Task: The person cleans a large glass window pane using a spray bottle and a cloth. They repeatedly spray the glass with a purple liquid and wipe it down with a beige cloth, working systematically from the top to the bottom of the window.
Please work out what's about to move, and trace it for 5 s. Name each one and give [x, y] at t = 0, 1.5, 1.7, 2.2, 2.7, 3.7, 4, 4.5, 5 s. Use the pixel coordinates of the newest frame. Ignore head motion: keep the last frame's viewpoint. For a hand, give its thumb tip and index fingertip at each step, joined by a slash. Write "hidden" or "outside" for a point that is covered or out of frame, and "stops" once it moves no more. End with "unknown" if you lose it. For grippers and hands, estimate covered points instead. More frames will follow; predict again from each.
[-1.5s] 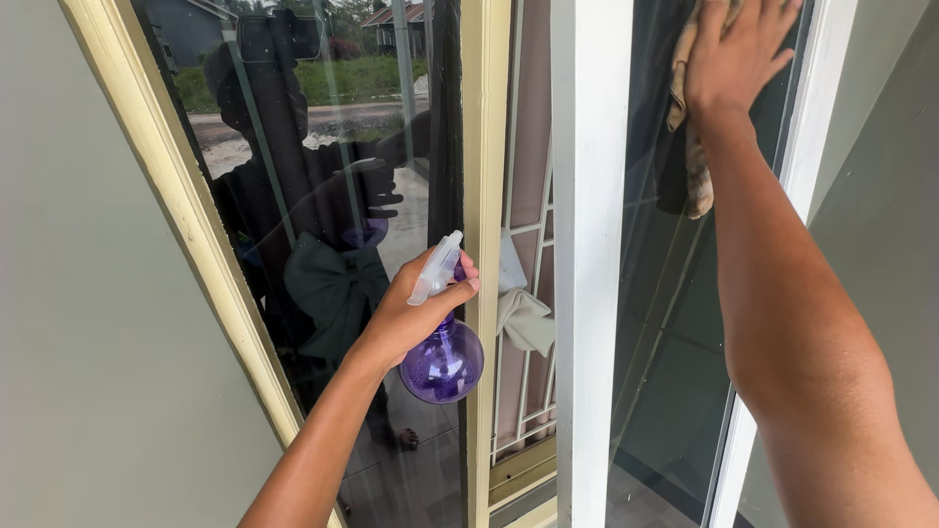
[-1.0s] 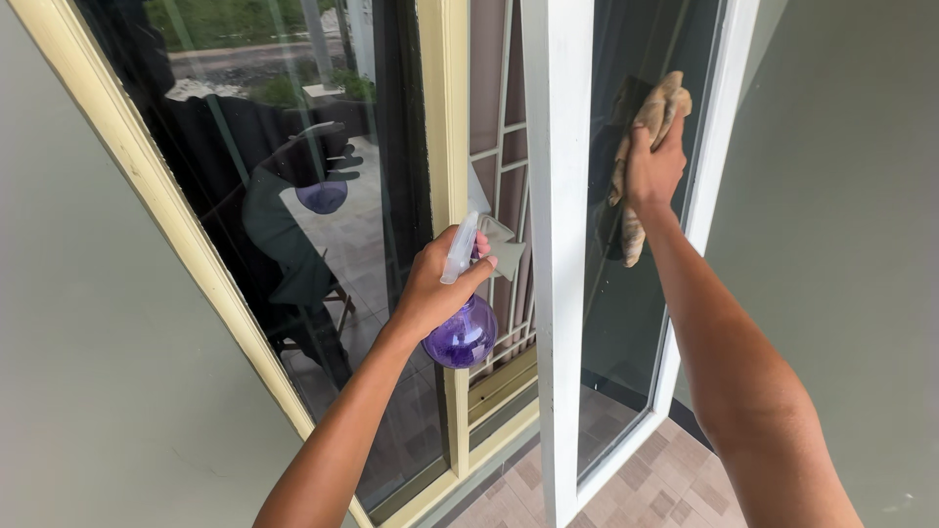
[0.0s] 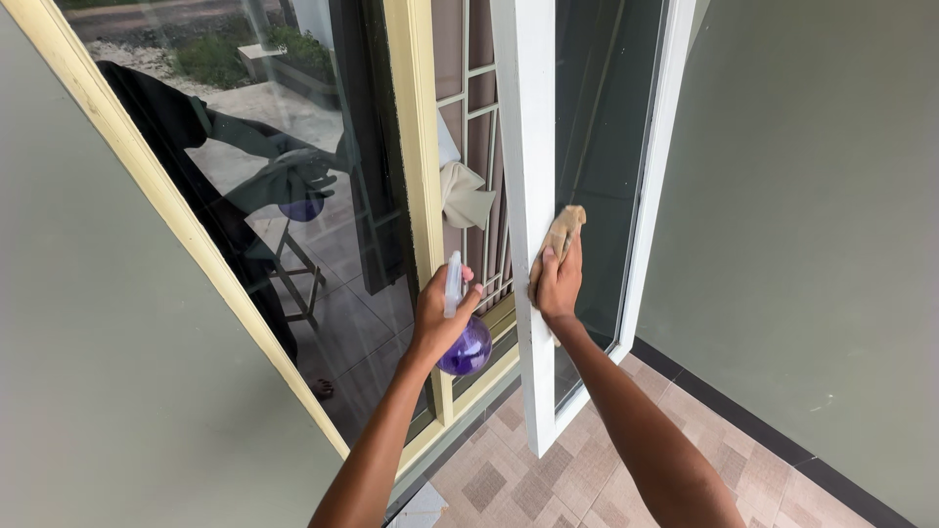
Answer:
purple spray bottle: [462, 329] [454, 372] [451, 369] [460, 381] [466, 388] [469, 410] [456, 424] [465, 437] [466, 420]
beige cloth: [558, 249] [533, 355] [518, 304] [516, 292] [515, 395] [531, 319] [507, 310] [530, 269] [516, 349]
left hand: [480, 286]/[469, 276] [470, 334]/[466, 318] [465, 331]/[461, 315] [475, 344]/[471, 329] [478, 352]/[473, 335] [481, 375]/[476, 356] [466, 390]/[459, 370] [472, 402]/[466, 384] [468, 388]/[455, 368]
right hand: [548, 249]/[572, 223] [513, 386]/[485, 383] [496, 338]/[471, 323] [511, 299]/[533, 269] [536, 356]/[541, 351] [527, 314]/[553, 295] [494, 317]/[513, 286] [532, 263]/[551, 240] [521, 326]/[528, 314]

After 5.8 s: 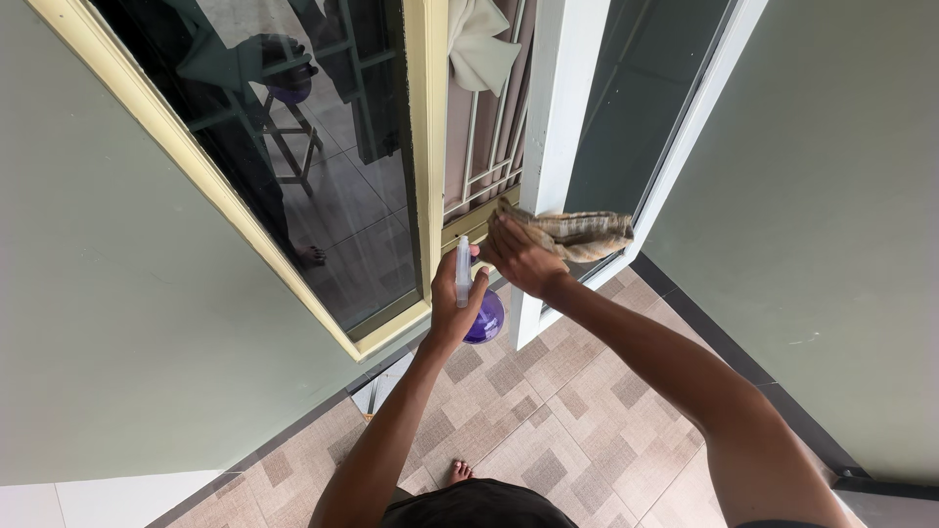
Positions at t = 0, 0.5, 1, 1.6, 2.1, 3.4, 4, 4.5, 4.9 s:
purple spray bottle: [478, 304] [472, 312] [475, 316] [474, 320] [478, 317] [464, 326] stops
beige cloth: [563, 235] [540, 216] [573, 167] [558, 142] [539, 201] [579, 71] [520, 133] [593, 117] [553, 196]
left hand: [485, 271]/[476, 248] [482, 279]/[472, 251] [484, 281]/[474, 255] [486, 286]/[477, 259] [490, 281]/[479, 255] [471, 293]/[464, 271] stops
right hand: [503, 253]/[488, 235] [534, 248]/[492, 240] [578, 155]/[599, 137] [549, 141]/[581, 105] [518, 207]/[545, 173] [578, 69]/[605, 31] [484, 166]/[481, 114] [592, 85]/[625, 58] [559, 157]/[560, 157]

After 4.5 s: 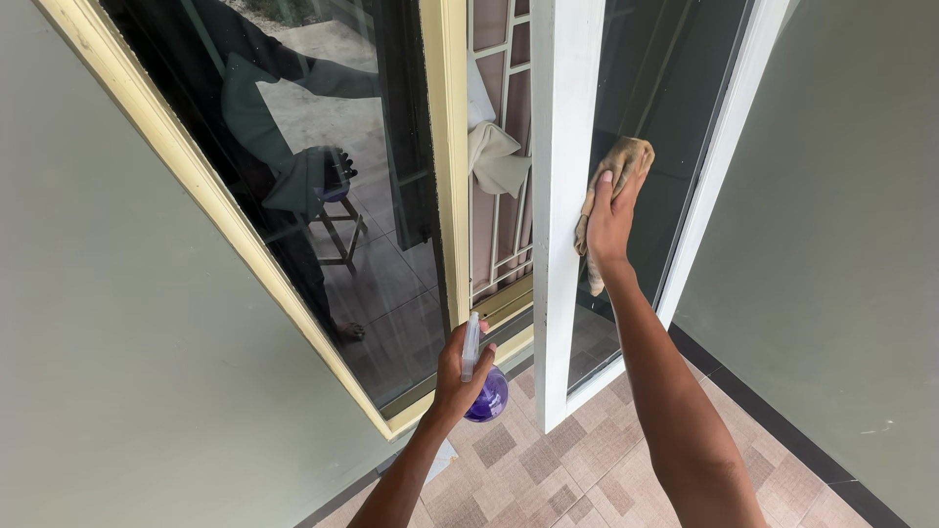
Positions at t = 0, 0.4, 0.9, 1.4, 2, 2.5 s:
beige cloth: [610, 198] [573, 266] [569, 170] [574, 255] [575, 180] [553, 256]
right hand: [609, 172]/[639, 150] [579, 231]/[580, 231] [560, 167]/[590, 129] [575, 228]/[601, 209] [571, 157]/[587, 135] [546, 237]/[571, 209]

